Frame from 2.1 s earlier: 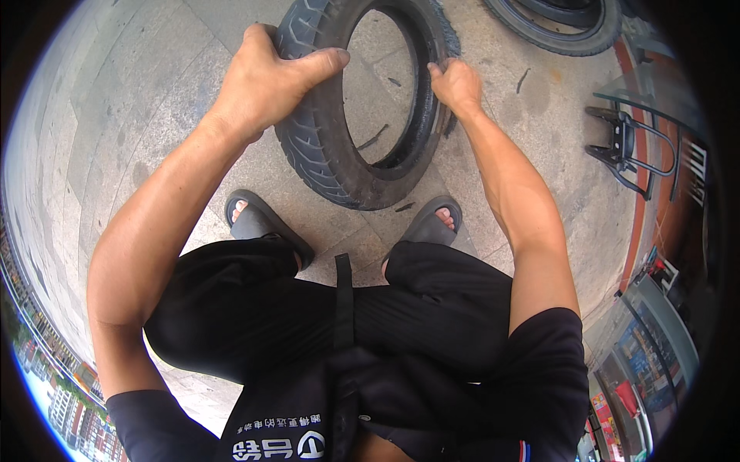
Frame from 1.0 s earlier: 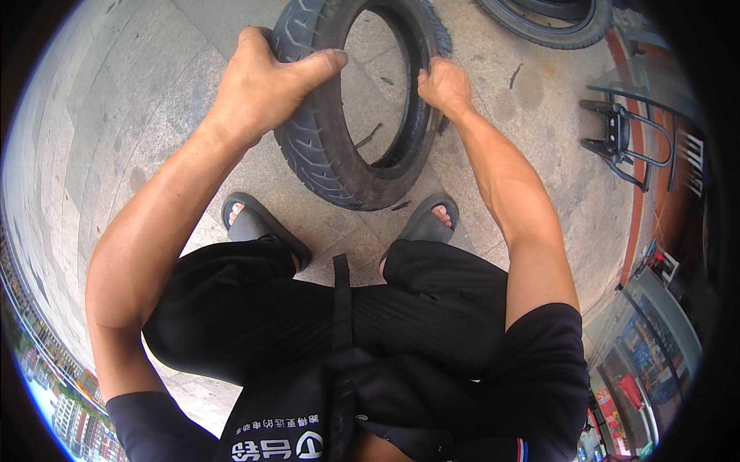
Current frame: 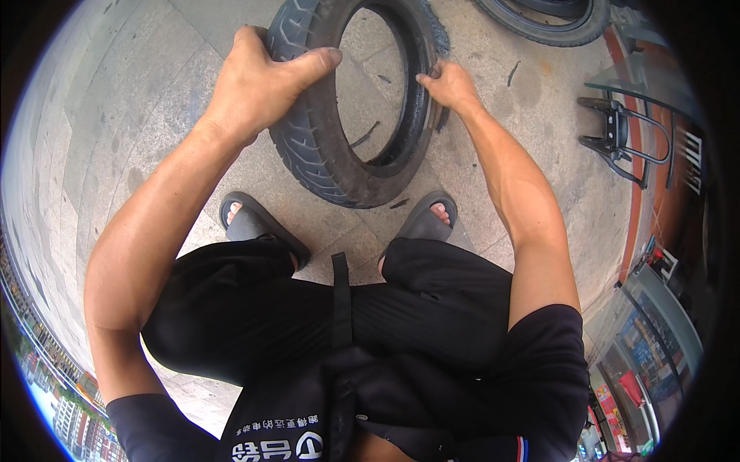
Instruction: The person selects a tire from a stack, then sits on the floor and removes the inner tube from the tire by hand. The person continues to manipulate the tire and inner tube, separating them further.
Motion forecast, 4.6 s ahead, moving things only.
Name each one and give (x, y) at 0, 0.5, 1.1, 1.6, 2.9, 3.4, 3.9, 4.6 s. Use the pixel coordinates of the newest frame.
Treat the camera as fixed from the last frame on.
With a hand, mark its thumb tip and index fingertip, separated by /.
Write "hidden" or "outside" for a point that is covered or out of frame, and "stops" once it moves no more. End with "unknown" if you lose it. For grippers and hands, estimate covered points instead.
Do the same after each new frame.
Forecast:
left hand: (333, 57)/(265, 46) (341, 57)/(273, 46) (344, 59)/(274, 46) (337, 59)/(271, 45) (320, 48)/(263, 31) (316, 41)/(266, 19) (305, 33)/(254, 19) (311, 33)/(266, 19)
right hand: (420, 75)/(436, 74) (421, 78)/(430, 78) (419, 82)/(434, 80) (434, 84)/(434, 89) (424, 137)/(411, 121) (418, 147)/(413, 140) (420, 153)/(416, 130) (376, 169)/(370, 148)

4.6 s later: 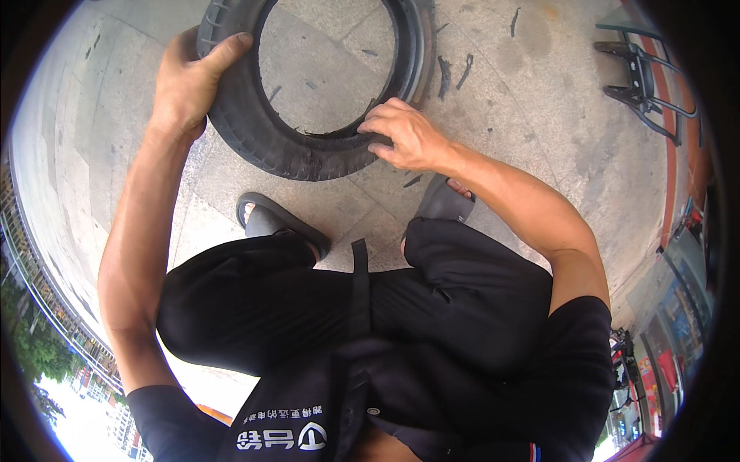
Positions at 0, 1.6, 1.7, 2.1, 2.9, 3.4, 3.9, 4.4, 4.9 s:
black rubber scooter tire: (317, 68) (320, 64) (320, 64) (330, 63) (350, 57) (414, 47) (402, 43) (395, 46) (388, 68)
left hand: (251, 36)/(216, 32) (260, 36)/(221, 23) (261, 36)/(222, 23) (271, 42)/(223, 16) (309, 54)/(252, 1) (393, 108)/outside (363, 92)/outside (357, 89)/outside (359, 131)/(292, 13)
right hand: (377, 149)/(366, 129) (341, 147)/(337, 137) (341, 147)/(337, 137) (338, 147)/(335, 136) (338, 150)/(334, 139) (346, 156)/(337, 140) (345, 174)/(347, 162) (341, 161)/(332, 144) (343, 164)/(338, 150)

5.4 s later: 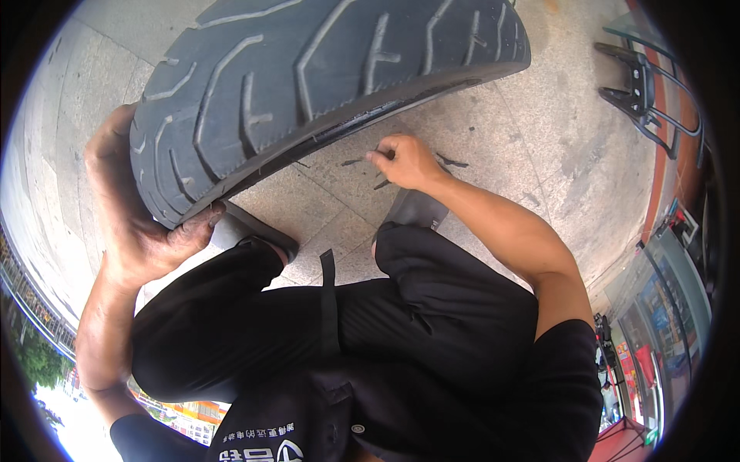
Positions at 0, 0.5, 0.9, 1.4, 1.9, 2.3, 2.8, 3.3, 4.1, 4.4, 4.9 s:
black rubber scooter tire: (324, 87) (312, 106) (291, 113) (286, 151) (300, 91) (304, 87) (295, 88) (267, 68) (285, 62) (306, 63) (306, 61)
left hand: (215, 215)/(131, 109) (184, 221)/(118, 123) (173, 223)/(109, 140) (191, 246)/(125, 158) (197, 219)/(120, 100) (192, 210)/(125, 91) (190, 204)/(124, 92) (174, 112)/(132, 35) (204, 152)/(143, 45) (218, 167)/(152, 44) (224, 159)/(158, 33)
right hand: (370, 159)/(377, 153) (406, 133)/(409, 115) (407, 132)/(405, 115) (418, 124)/(418, 109) (413, 102)/(409, 88) (415, 102)/(410, 93) (410, 99)/(409, 96) (279, 158)/(267, 134) (274, 133)/(262, 123) (284, 132)/(282, 124) (249, 137)/(244, 125)

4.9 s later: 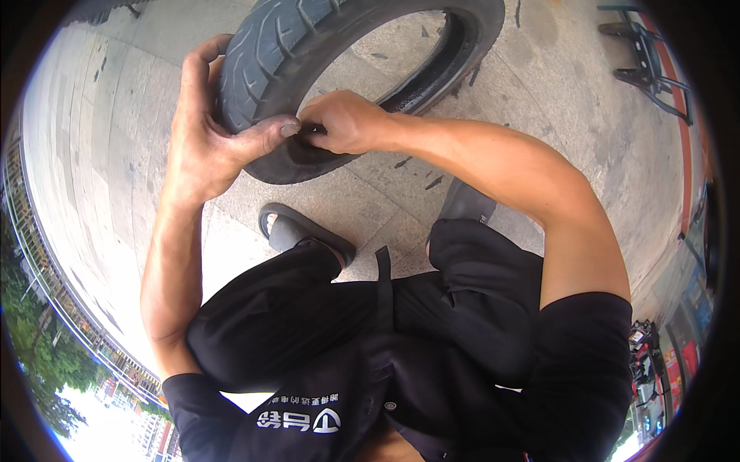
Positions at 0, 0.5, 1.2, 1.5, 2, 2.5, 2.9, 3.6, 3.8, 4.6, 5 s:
black rubber scooter tire: (356, 67) (356, 68) (338, 67) (368, 64) (300, 67) (212, 99) (197, 97) (275, 62) (259, 47) (327, 99) (330, 94)
left hand: (298, 133)/(238, 37) (295, 128)/(236, 37) (334, 104)/(264, 2) (286, 139)/(229, 41) (183, 103)/(167, 83) (157, 53)/(147, 33) (142, 111)/(130, 93) (205, 107)/(183, 52) (185, 103)/(168, 45) (252, 117)/(247, 46) (284, 77)/(245, 46)
right hand: (309, 138)/(303, 128) (366, 127)/(368, 125) (441, 65)/(449, 65) (472, 77)/(473, 62) (400, 88)/(401, 37) (250, 91)/(236, 20) (331, 51)/(331, 34) (403, 5)/outside outside (345, 48)/outside (334, 46)/outside

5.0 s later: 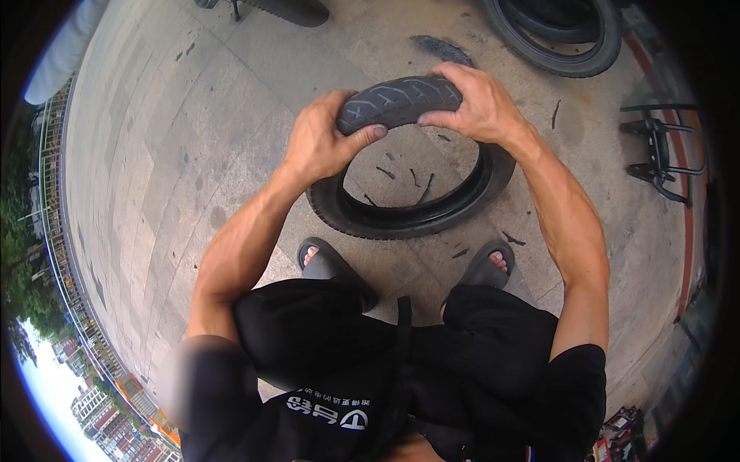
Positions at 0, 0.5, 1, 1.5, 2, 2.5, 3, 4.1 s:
black rubber scooter tire: (410, 159) (416, 163) (433, 171) (427, 128) (404, 128) (441, 115) (443, 111) (456, 120)
left hand: (383, 135)/(354, 98) (402, 150)/(376, 98) (431, 179)/(411, 114) (386, 184)/(356, 114) (383, 156)/(374, 117) (388, 158)/(368, 78) (395, 141)/(382, 90) (408, 145)/(403, 91)
right hand: (423, 124)/(432, 76) (438, 140)/(435, 72) (449, 169)/(456, 111) (468, 171)/(480, 75) (405, 168)/(434, 97) (487, 149)/(513, 78) (460, 155)/(489, 71) (474, 155)/(509, 98)

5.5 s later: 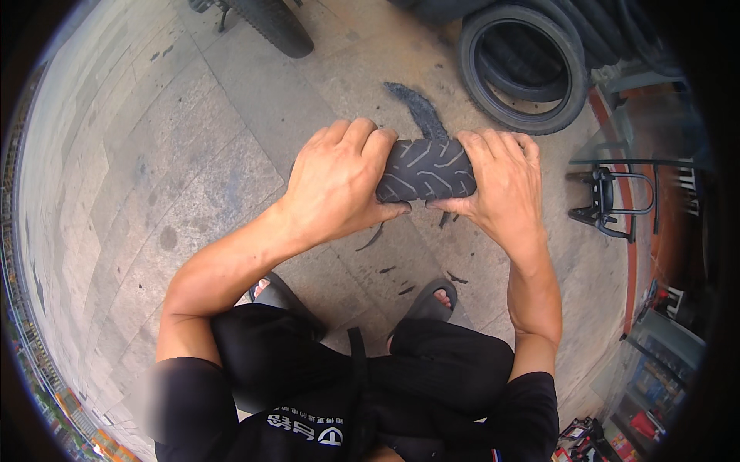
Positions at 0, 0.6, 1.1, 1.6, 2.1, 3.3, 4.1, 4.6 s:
black rubber scooter tire: (421, 171) (427, 175) (443, 187) (447, 179) (404, 167) (428, 175) (436, 189) (441, 196)
left hand: (384, 202)/(388, 140) (393, 197)/(391, 150) (414, 196)/(409, 166) (402, 207)/(406, 139) (368, 201)/(359, 140) (388, 210)/(383, 150) (397, 212)/(391, 171) (396, 215)/(397, 177)
right hand: (447, 207)/(466, 138) (440, 207)/(469, 147) (452, 212)/(485, 167) (464, 210)/(501, 157) (417, 217)/(445, 131) (443, 217)/(465, 139) (442, 221)/(474, 160) (445, 223)/(479, 175)

